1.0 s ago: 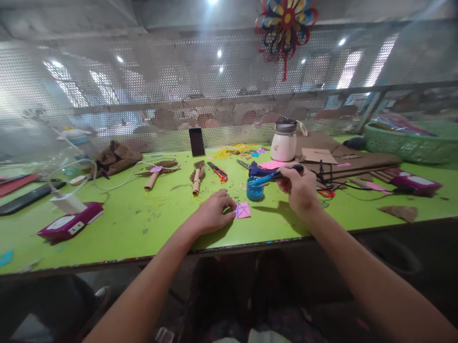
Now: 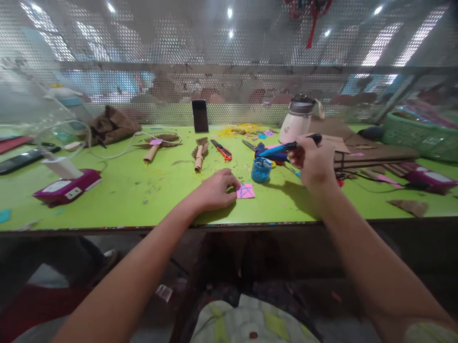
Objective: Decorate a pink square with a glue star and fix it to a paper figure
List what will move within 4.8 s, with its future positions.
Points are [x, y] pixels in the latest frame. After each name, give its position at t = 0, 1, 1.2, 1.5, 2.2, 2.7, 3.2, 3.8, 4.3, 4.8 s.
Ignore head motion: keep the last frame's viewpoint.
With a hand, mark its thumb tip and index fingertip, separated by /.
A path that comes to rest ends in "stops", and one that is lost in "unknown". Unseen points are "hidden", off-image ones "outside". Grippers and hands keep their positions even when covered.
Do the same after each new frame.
black marker with blue-coated tip: [288, 147] [284, 142] [294, 147] [282, 165] [258, 180] stops
right hand: [298, 138]/[299, 142] [291, 136]/[291, 141] [311, 139]/[309, 147] [294, 158]/[293, 160] [262, 179]/[260, 176] [260, 180]/[258, 178] [258, 180]/[257, 178] [261, 179]/[259, 177] stops

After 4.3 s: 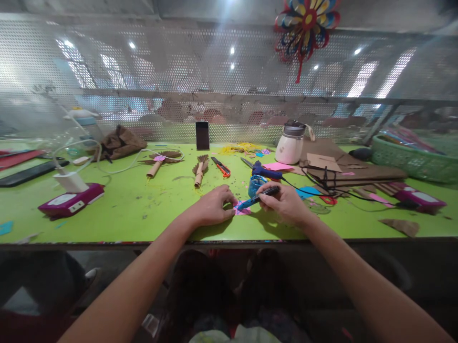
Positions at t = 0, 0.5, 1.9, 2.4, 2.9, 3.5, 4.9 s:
black marker with blue-coated tip: [258, 198] [257, 198] [260, 197] [267, 198] [263, 198] [287, 174] [269, 190]
right hand: [259, 197]/[259, 196] [259, 197]/[257, 196] [261, 196]/[260, 196] [266, 194]/[267, 196] [264, 194]/[264, 195] [292, 170]/[291, 171] [271, 184]/[273, 188]

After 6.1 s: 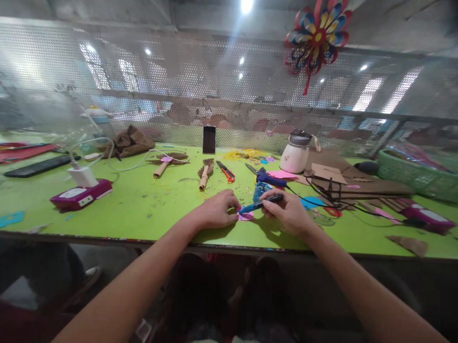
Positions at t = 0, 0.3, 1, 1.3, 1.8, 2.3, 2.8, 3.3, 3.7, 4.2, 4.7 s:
black marker with blue-coated tip: [260, 204] [260, 204] [266, 206] [269, 206] [268, 205] [272, 206] [279, 200] [271, 207] [291, 186] [272, 180] [292, 171]
right hand: [263, 203]/[262, 202] [262, 203]/[261, 202] [268, 204]/[268, 203] [271, 203]/[269, 203] [270, 201]/[269, 202] [274, 202]/[273, 203] [281, 194]/[282, 197] [273, 201]/[273, 203] [301, 180]/[299, 182] [267, 180]/[267, 183] [296, 165]/[298, 166]

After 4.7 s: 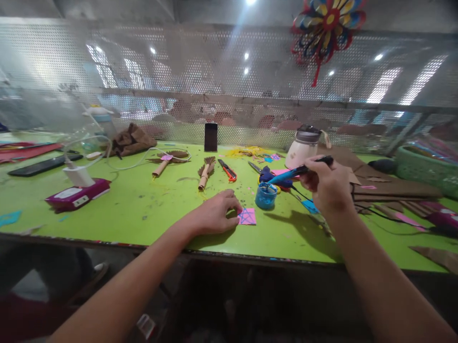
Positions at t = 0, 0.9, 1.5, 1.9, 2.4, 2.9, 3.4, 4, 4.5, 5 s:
black marker with blue-coated tip: [298, 171] [265, 203] [269, 204] [267, 204] [270, 204] [270, 203] [274, 198] [286, 178] [276, 182] [281, 185]
right hand: [304, 164]/[306, 166] [263, 198]/[264, 200] [268, 200]/[269, 202] [266, 199]/[266, 202] [270, 199]/[269, 201] [270, 200]/[269, 202] [274, 193]/[275, 197] [291, 172]/[290, 175] [275, 187]/[271, 180] [285, 202]/[289, 214]

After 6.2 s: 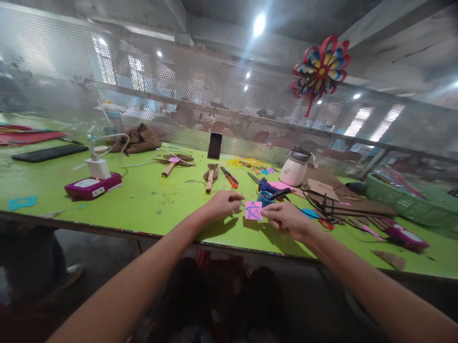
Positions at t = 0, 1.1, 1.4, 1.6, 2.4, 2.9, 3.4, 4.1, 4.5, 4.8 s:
black marker with blue-coated tip: [278, 194] [278, 194] [271, 188] [269, 187] [284, 191] [279, 196] [280, 194] [278, 196] [282, 194] [282, 194]
pink paper square with blue star: [253, 211] [247, 197] [246, 192] [245, 192] [247, 195] stops
left hand: [244, 206]/[246, 204] [248, 191]/[245, 195] [245, 186]/[243, 190] [243, 187]/[242, 190] [245, 189]/[246, 193] stops
right hand: [260, 213]/[261, 219] [282, 200]/[282, 192] [267, 189]/[265, 189] [267, 184]/[267, 188] [283, 184]/[282, 185] [276, 190]/[275, 190] [278, 189]/[276, 190] [276, 191]/[275, 192] [280, 188]/[280, 190] [279, 189]/[279, 190]

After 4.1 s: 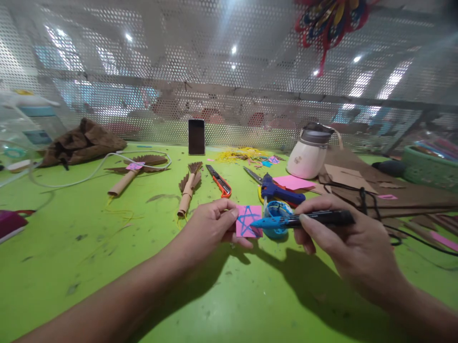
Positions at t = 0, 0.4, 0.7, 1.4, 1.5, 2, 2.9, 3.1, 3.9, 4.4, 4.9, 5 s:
black marker with blue-coated tip: [302, 220] [308, 213] [309, 214] [311, 218] [311, 219] [307, 225] [307, 228] [311, 225] [318, 228] [305, 225] [311, 226] [307, 225]
pink paper square with blue star: [248, 221] [248, 221] [248, 221] [249, 222] [249, 222] [248, 223] [250, 223] [249, 223] [249, 224] [251, 228] stops
left hand: [246, 212]/[245, 218] [248, 212]/[242, 219] [244, 212]/[241, 219] [246, 212]/[242, 220] [246, 212]/[242, 220] [246, 213]/[246, 220] [249, 213]/[244, 221] [249, 214]/[243, 221] [248, 214]/[247, 222] [253, 216]/[247, 225] [251, 217]/[250, 227] [252, 217]/[251, 227]
right hand: [302, 220]/[300, 220] [308, 211]/[307, 213] [307, 213]/[307, 214] [308, 219]/[307, 216] [308, 220]/[306, 218] [305, 227]/[304, 224] [304, 230]/[303, 226] [308, 229]/[306, 224] [313, 229]/[312, 228] [304, 229]/[301, 228] [309, 229]/[308, 224] [306, 228]/[304, 222]

